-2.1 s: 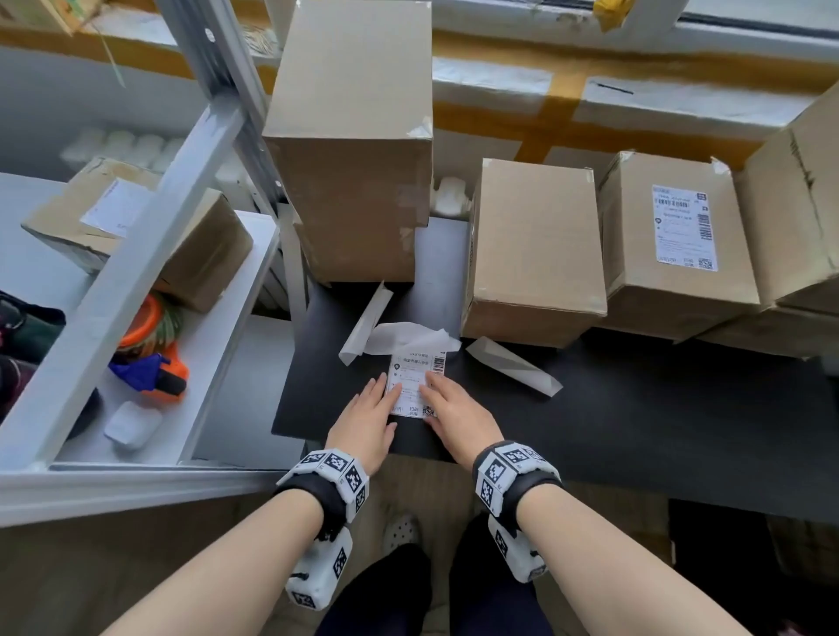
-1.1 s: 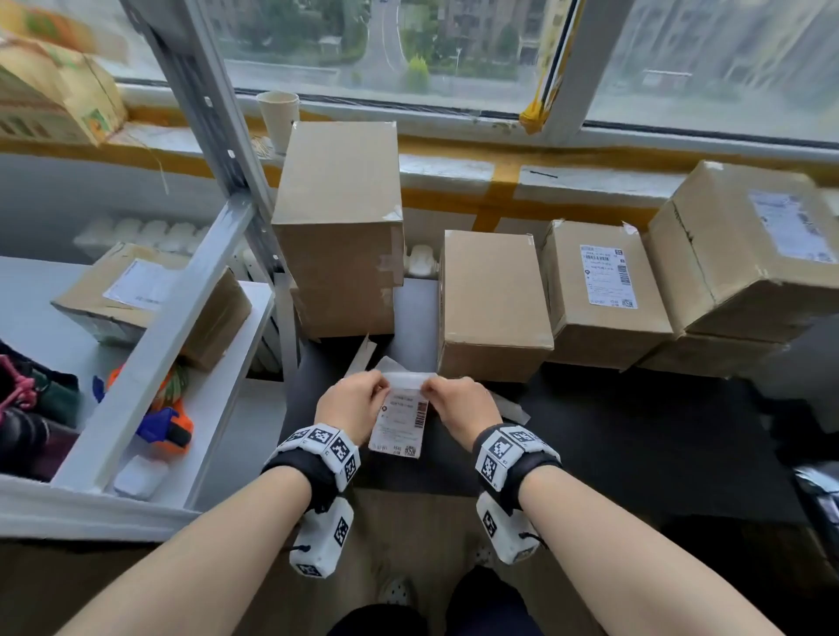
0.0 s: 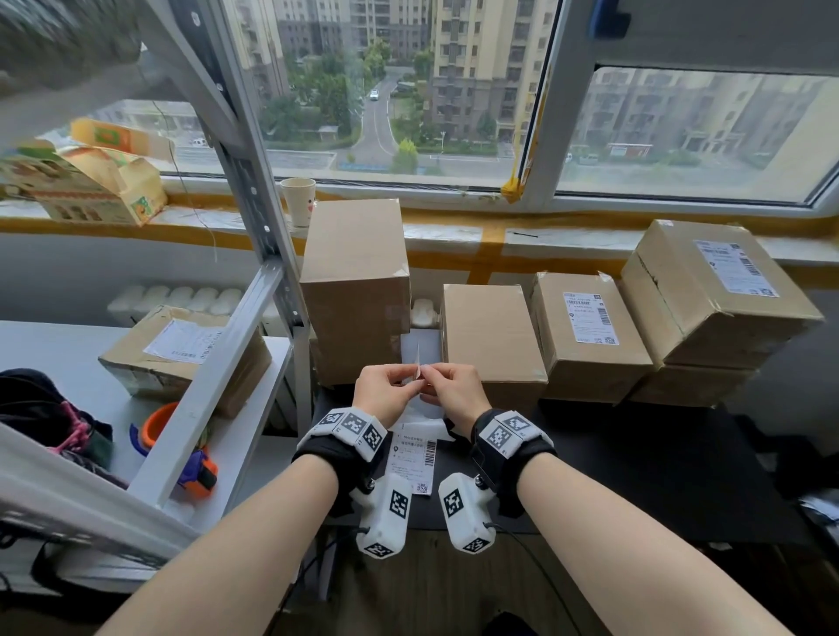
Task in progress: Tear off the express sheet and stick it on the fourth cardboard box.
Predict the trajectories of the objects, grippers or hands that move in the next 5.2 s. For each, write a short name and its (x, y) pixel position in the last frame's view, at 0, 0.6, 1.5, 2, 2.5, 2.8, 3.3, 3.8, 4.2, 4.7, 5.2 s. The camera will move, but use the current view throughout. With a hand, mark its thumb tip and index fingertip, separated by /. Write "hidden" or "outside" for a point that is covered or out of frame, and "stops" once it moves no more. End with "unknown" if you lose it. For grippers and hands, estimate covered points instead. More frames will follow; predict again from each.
white printed shipping label: (418, 374) (421, 374) (424, 406) (442, 399) (466, 382) (458, 377) (441, 375) (420, 372) (409, 370) (425, 356) (476, 336)
translucent label backing paper: hidden hidden hidden (389, 406) (373, 417) (394, 425) (406, 441) (421, 449) stops
left hand: (427, 379)/(422, 369) (422, 373)/(426, 375) (403, 405)/(407, 405) (356, 413)/(360, 411) (339, 424)/(347, 420) (364, 438)/(365, 431) (375, 433)/(374, 428) (388, 360)/(392, 367) (384, 346)/(388, 366) (403, 363)/(402, 367) (455, 344)/(452, 347)
right hand: (424, 368)/(411, 377) (426, 368)/(414, 374) (445, 398)/(440, 403) (470, 389)/(464, 393) (497, 371)/(493, 375) (482, 363)/(479, 366) (462, 363)/(458, 369) (438, 357)/(434, 361) (425, 372)/(423, 375) (439, 399)/(440, 384) (493, 359)/(499, 358)

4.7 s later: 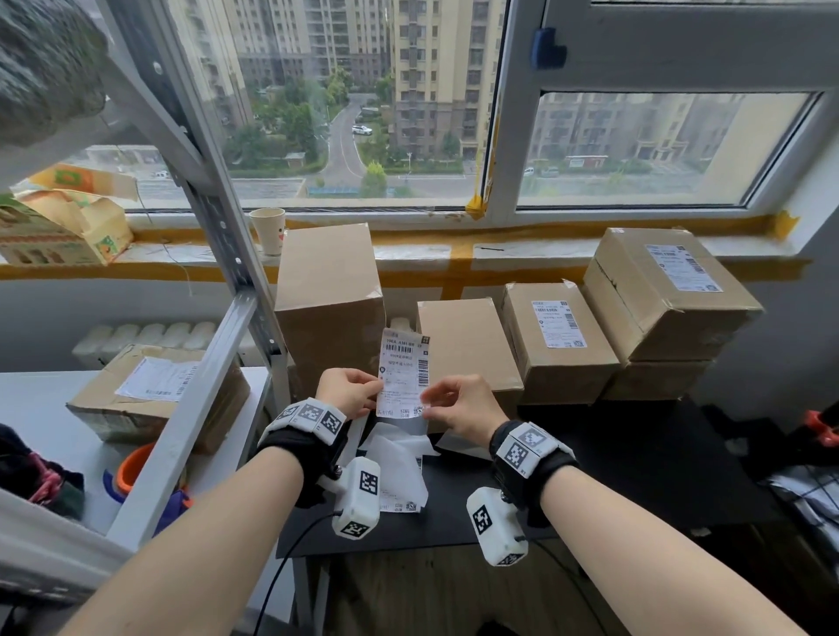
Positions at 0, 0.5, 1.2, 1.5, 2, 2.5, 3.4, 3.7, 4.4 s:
white printed shipping label: (402, 374) (451, 350) (469, 337) (467, 340) stops
left hand: (382, 382)/(381, 387) (431, 359)/(429, 363) (454, 351)/(452, 351) (454, 352)/(445, 346) (452, 355)/(437, 347) (444, 353)/(437, 348) (450, 365)/(450, 360) (462, 374)/(451, 354) (461, 384)/(445, 331)
right hand: (419, 415)/(420, 400) (469, 372)/(474, 370) (482, 350)/(493, 345) (484, 350)/(494, 345) (483, 350)/(492, 344) (484, 352)/(492, 344) (482, 381)/(477, 360) (480, 385)/(477, 361) (468, 338)/(469, 322)

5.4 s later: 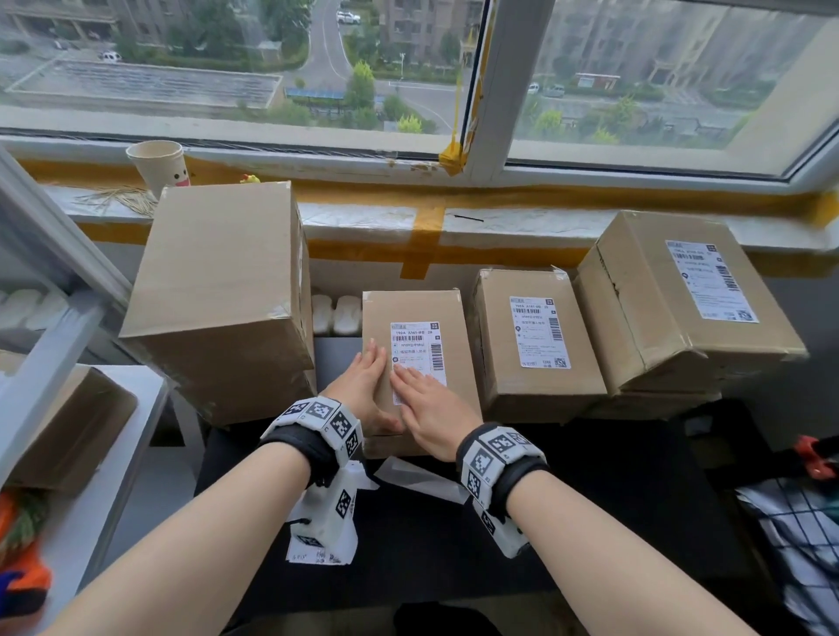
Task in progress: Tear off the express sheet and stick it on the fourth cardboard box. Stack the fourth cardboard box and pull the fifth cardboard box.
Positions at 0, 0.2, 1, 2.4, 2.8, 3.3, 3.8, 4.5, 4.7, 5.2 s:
white printed shipping label: (418, 357) (418, 357) (418, 357) (525, 281) (568, 283) (582, 276) stops
brown cardboard box: (418, 367) (418, 367) (415, 369) (514, 305) (551, 312) (562, 306) (571, 300) stops
brown cardboard box: (219, 283) (219, 283) (219, 283) (219, 283) (219, 283) (219, 283) (219, 283) (235, 292) (236, 290) (338, 236)
left hand: (407, 423)/(379, 340) (408, 427)/(379, 342) (405, 430)/(375, 349) (457, 347)/(457, 307) (519, 354)/(514, 309) (546, 343)/(525, 297) (406, 301)/(400, 279) (150, 336)/(151, 326) (134, 320)/(140, 318) (252, 288)/(244, 281)
right hand: (400, 401)/(391, 365) (412, 426)/(398, 390) (438, 394)/(442, 360) (578, 359)/(591, 315) (625, 337)/(628, 308) (613, 329)/(606, 303) (483, 307)/(476, 292) (264, 305)/(288, 294) (269, 300)/(288, 282) (385, 274)/(401, 236)

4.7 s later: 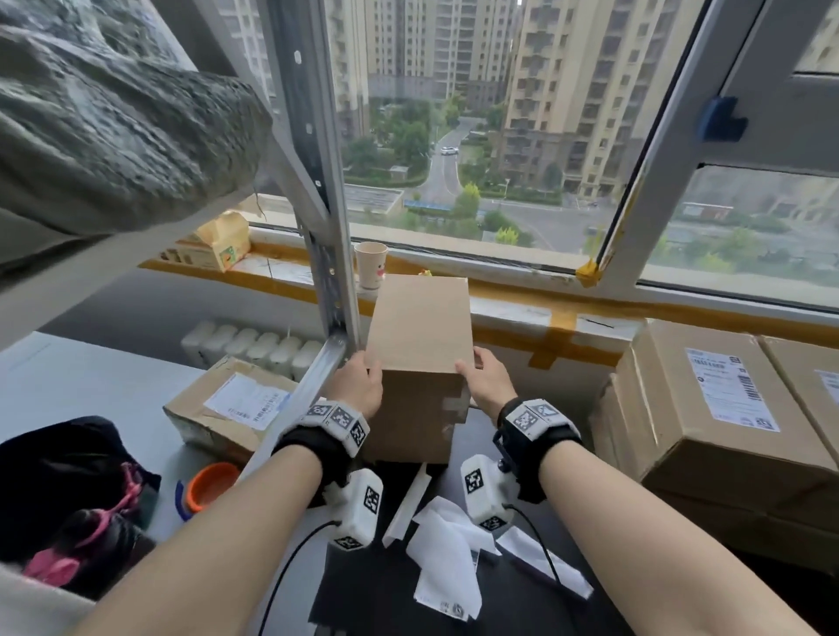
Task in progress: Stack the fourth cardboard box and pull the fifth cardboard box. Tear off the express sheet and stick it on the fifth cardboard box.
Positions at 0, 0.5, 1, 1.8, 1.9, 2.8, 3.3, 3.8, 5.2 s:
translucent label backing paper: (446, 561) (446, 561) (446, 561) (446, 561) (446, 561) (446, 561) (459, 532) (469, 533) (469, 533)
brown cardboard box: (419, 350) (512, 323) (543, 420) (552, 434) stops
white printed shipping label: (439, 602) (439, 602) (439, 602) (439, 602) (439, 602) (439, 602) (439, 574) (447, 573) (456, 576)
left hand: (375, 358)/(369, 357) (459, 348)/(453, 343) (501, 443)/(493, 425) (507, 469)/(502, 444) (496, 476)/(497, 453) (402, 605)/(417, 589) (405, 603)/(419, 566) (424, 627)/(431, 578) (442, 612)/(435, 586)
right hand: (458, 360)/(467, 350) (558, 354)/(569, 329) (590, 447)/(591, 426) (598, 478)/(604, 451) (597, 481)/(596, 461) (449, 605)/(442, 595) (444, 599)/(448, 568) (453, 595)/(458, 568) (470, 632)/(468, 606)

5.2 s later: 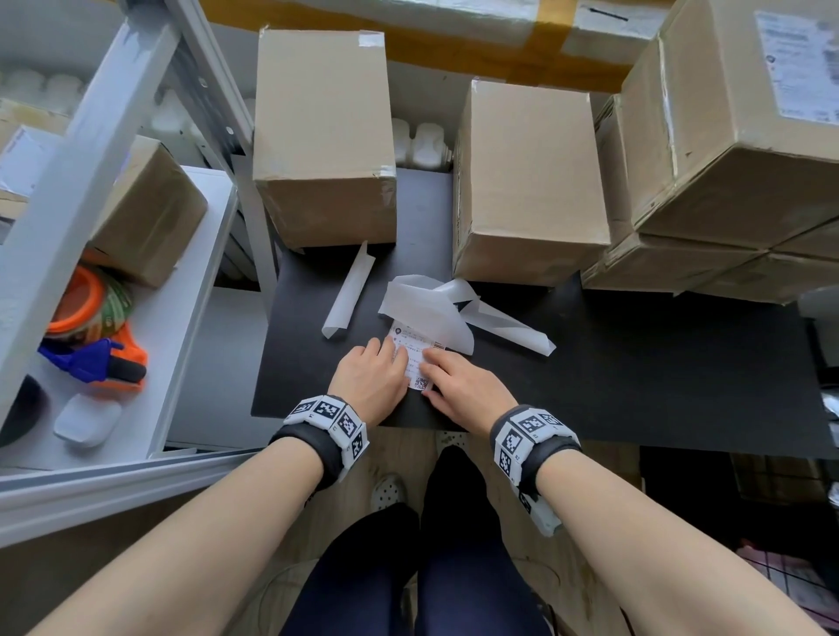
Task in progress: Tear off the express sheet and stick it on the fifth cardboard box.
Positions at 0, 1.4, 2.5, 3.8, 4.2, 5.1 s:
white printed shipping label: (412, 357) (413, 252) (410, 242) (473, 181) (466, 184) (433, 175)
translucent label backing paper: hidden hidden hidden (350, 271) (380, 270) (379, 275)
left hand: (399, 389)/(390, 368) (390, 267)/(402, 252) (410, 252)/(413, 259) (306, 283)/(316, 286) (335, 291)/(329, 279) (385, 152)/(396, 185)
right hand: (429, 402)/(427, 380) (434, 247)/(434, 252) (411, 253)/(407, 255) (523, 171)/(514, 175) (484, 181)/(479, 185) (465, 202)/(464, 193)

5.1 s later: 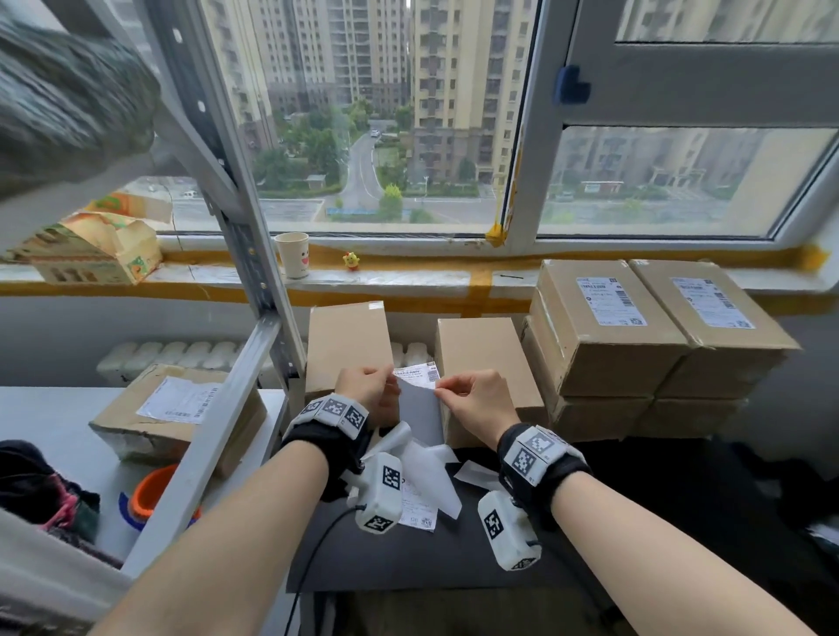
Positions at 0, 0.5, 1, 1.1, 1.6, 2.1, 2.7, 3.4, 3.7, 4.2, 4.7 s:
white printed shipping label: (417, 376) (454, 363) (482, 350) (484, 351) (482, 357) stops
left hand: (390, 368)/(397, 384) (436, 382)/(433, 382) (467, 365)/(466, 364) (470, 366)/(469, 364) (470, 370)/(465, 366) (467, 371)/(463, 366) (465, 379)/(454, 366) (467, 404)/(456, 362) (468, 402)/(452, 362) (467, 401)/(449, 364) (465, 403)/(439, 365)
right hand: (436, 388)/(435, 384) (467, 398)/(470, 392) (499, 372)/(507, 364) (502, 370)/(510, 364) (505, 364)/(511, 363) (506, 365)/(511, 363) (478, 360)/(474, 347) (475, 356)/(476, 339) (466, 374)/(460, 356) (490, 401)/(482, 378) (499, 391)/(497, 372)

